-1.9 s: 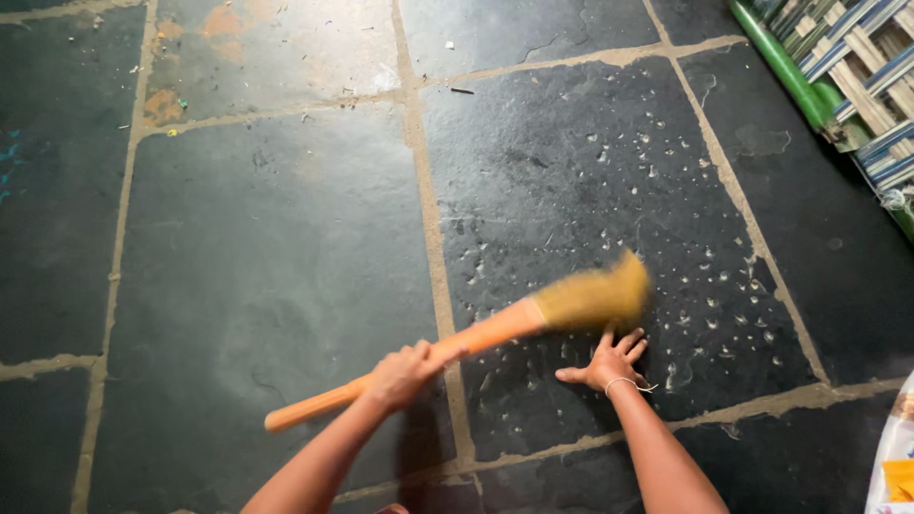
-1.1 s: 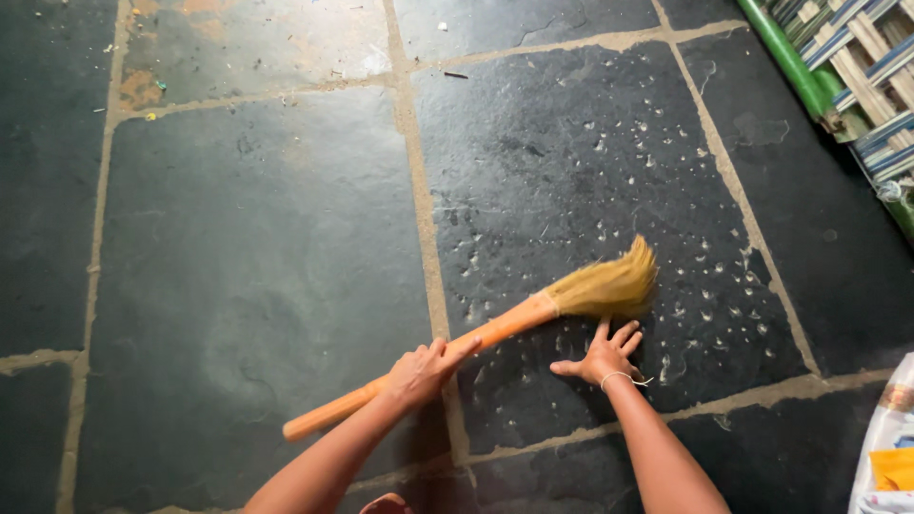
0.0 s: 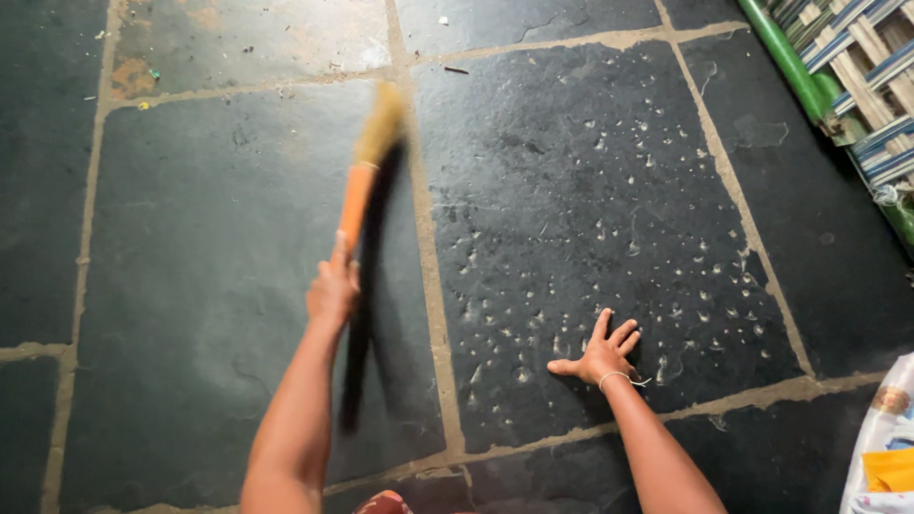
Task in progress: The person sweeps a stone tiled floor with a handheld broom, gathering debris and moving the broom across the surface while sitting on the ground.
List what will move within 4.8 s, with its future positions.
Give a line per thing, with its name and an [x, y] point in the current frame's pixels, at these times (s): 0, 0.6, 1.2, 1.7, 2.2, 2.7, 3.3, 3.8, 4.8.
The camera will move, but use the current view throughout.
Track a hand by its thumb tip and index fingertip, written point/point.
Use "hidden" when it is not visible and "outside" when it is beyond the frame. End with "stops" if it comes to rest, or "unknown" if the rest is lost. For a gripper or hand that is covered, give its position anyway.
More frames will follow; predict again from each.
grass broom with orange handle: [353, 217] [369, 300] [411, 318] [348, 302] [294, 293] [419, 321] [482, 311] [372, 245] [567, 276]
left hand: [357, 267]/[340, 236] [348, 343]/[350, 308] [383, 357]/[393, 326] [344, 348]/[342, 316] [305, 324]/[290, 292] [392, 356]/[409, 322] [449, 337]/[478, 310] [381, 280]/[366, 251] [519, 311]/[544, 281]
right hand: [549, 369]/[610, 309] [548, 367]/[609, 305] [552, 373]/[613, 312] [551, 376]/[609, 322] [479, 430]/[475, 332] [482, 435]/[476, 338] [484, 443]/[475, 345] [477, 444]/[473, 344] [685, 255]/[711, 247]

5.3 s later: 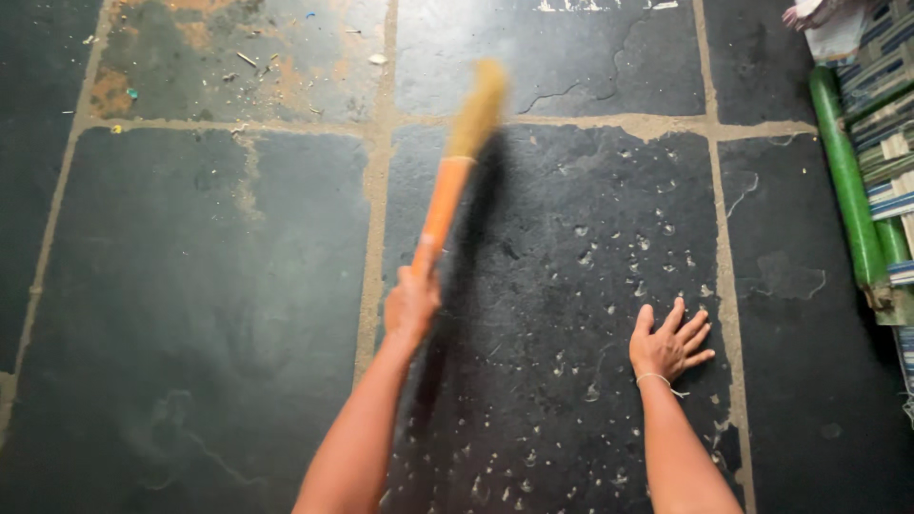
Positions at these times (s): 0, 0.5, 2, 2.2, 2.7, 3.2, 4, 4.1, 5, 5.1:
grass broom with orange handle: [436, 228] [461, 256] [655, 199] [601, 115] [665, 222] [665, 193] [715, 144] [699, 128] [523, 144] [500, 109]
white paper sheet with colored border: [837, 36] [837, 36] [837, 36] [837, 36] [837, 36] [837, 36] [846, 31] [828, 12] outside outside
left hand: [437, 274]/[422, 249] [457, 294]/[451, 264] [615, 208]/[609, 201] [596, 158]/[583, 137] [606, 220]/[653, 216] [606, 220]/[644, 192] [672, 189]/[694, 151] [672, 165]/[691, 128] [502, 189]/[507, 153] [502, 161]/[494, 128]
right hand: [646, 309]/[683, 299] [662, 312]/[693, 299] [652, 330]/[696, 319] [652, 331]/[696, 320] [653, 333]/[697, 322] [653, 337]/[698, 328] [653, 342]/[696, 332] [653, 342]/[695, 332] [649, 347]/[694, 337] [648, 347]/[693, 337]

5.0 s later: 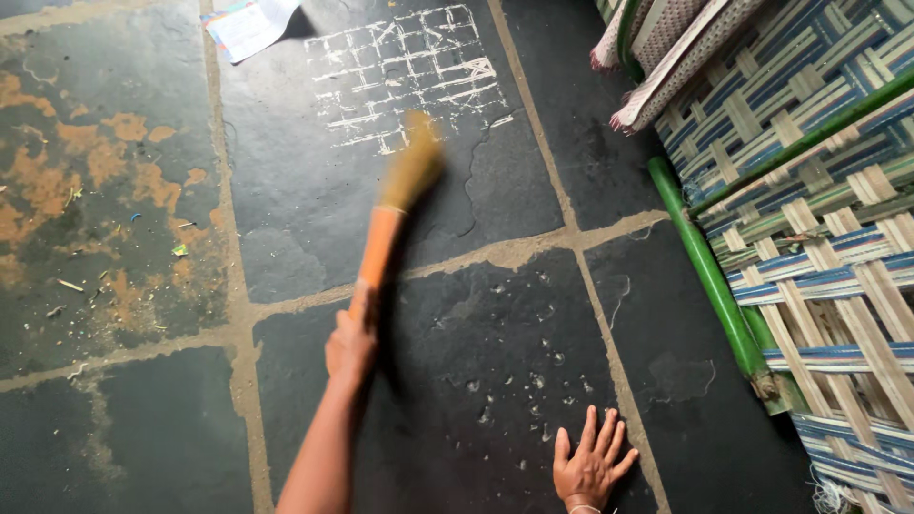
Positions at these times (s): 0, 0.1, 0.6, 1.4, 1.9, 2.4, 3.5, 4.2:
grass broom with orange handle: [374, 268] [336, 244] [523, 285] [549, 333] [437, 235] [326, 256] [273, 459] [292, 451]
left hand: [369, 320]/[361, 284] [358, 295]/[337, 266] [486, 299]/[523, 287] [503, 343]/[544, 336] [425, 276]/[427, 241] [329, 308]/[314, 273] outside/[248, 478] [232, 500]/[270, 458]
right hand: [561, 431]/[595, 407] [561, 431]/[593, 406] [559, 429]/[591, 406] [555, 430]/[585, 407] [557, 431]/[588, 407] [558, 432]/[590, 409] [429, 380]/[460, 351] [431, 381]/[462, 352]

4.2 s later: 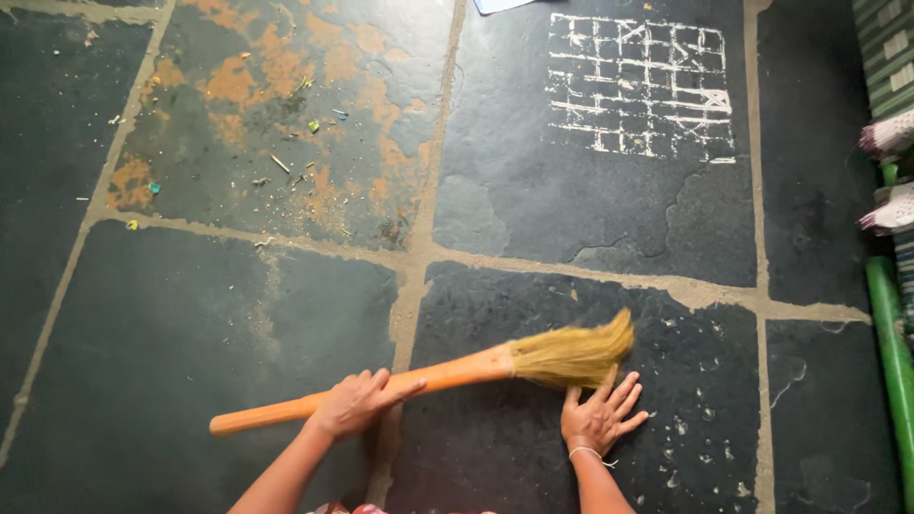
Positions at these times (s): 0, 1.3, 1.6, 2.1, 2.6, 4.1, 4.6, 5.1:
grass broom with orange handle: [436, 378] [366, 277] [415, 345] [458, 287] [386, 213] [299, 252] [352, 308] [374, 243]
left hand: [377, 394]/[419, 376] [353, 321]/[344, 299] [364, 377]/[402, 350] [422, 324]/[444, 298] [392, 254]/[376, 222] [284, 283]/[291, 252] [305, 332]/[337, 309] [342, 278]/[356, 248]
right hand: [574, 379]/[617, 366] [582, 371]/[622, 357] [581, 373]/[620, 358] [580, 372]/[620, 358] [580, 376]/[620, 363] [578, 375]/[622, 364] [433, 391]/[465, 306] [433, 386]/[461, 303]

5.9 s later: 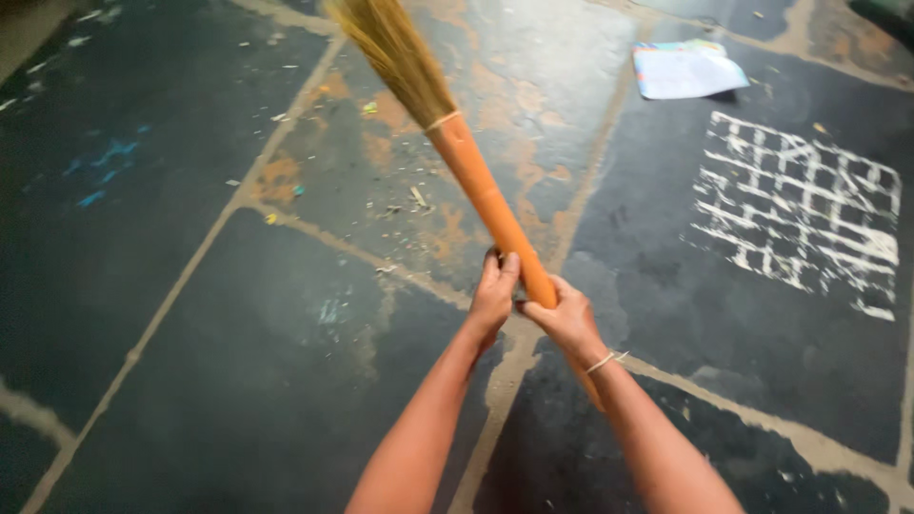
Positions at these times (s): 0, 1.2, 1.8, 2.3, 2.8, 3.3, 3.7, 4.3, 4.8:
grass broom with orange handle: [478, 186] [466, 371] [458, 282] [510, 245] [370, 334] [409, 299] [402, 278] [338, 312] [391, 254]
left hand: [509, 261]/[512, 250] [218, 400]/[194, 429] [355, 394]/[265, 416] stops
right hand: [515, 299]/[535, 268] [531, 387]/[546, 353] [501, 330]/[528, 327] [518, 288]/[549, 294] [412, 353]/[441, 340] [439, 334]/[459, 339] [411, 308]/[426, 328] [374, 360]/[392, 339] [397, 287]/[416, 286]

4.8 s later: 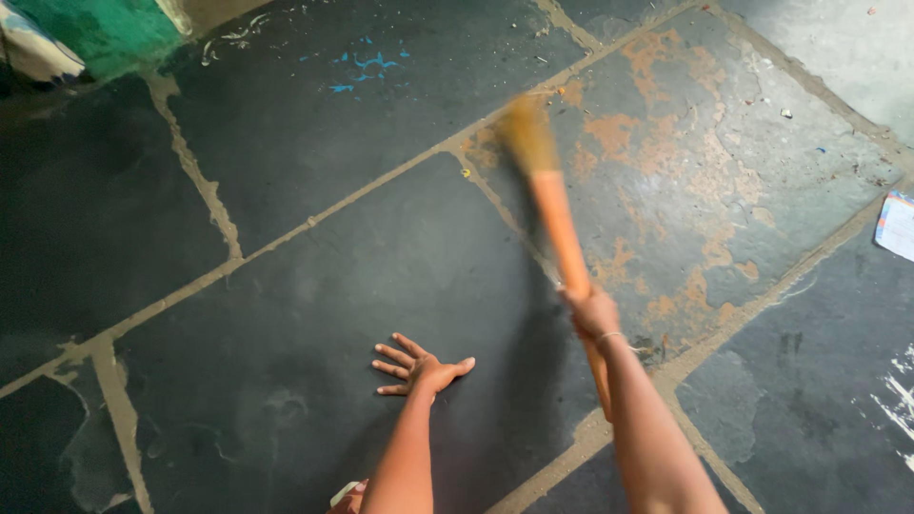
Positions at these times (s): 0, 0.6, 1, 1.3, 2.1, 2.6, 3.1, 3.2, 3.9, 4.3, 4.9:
grass broom with orange handle: [568, 257] [462, 322] [629, 288] [516, 356] [649, 412] [565, 327] [690, 306] [688, 299] [643, 289] [378, 264] [536, 219]
right hand: [560, 288]/[573, 297] [505, 363]/[528, 347] [612, 331]/[631, 350] [565, 403]/[590, 389] [697, 471]/[725, 462] [587, 385]/[616, 383] [673, 351]/[701, 373] [661, 333]/[686, 361] [615, 319]/[635, 346] [420, 298]/[446, 288] [520, 276]/[538, 282]

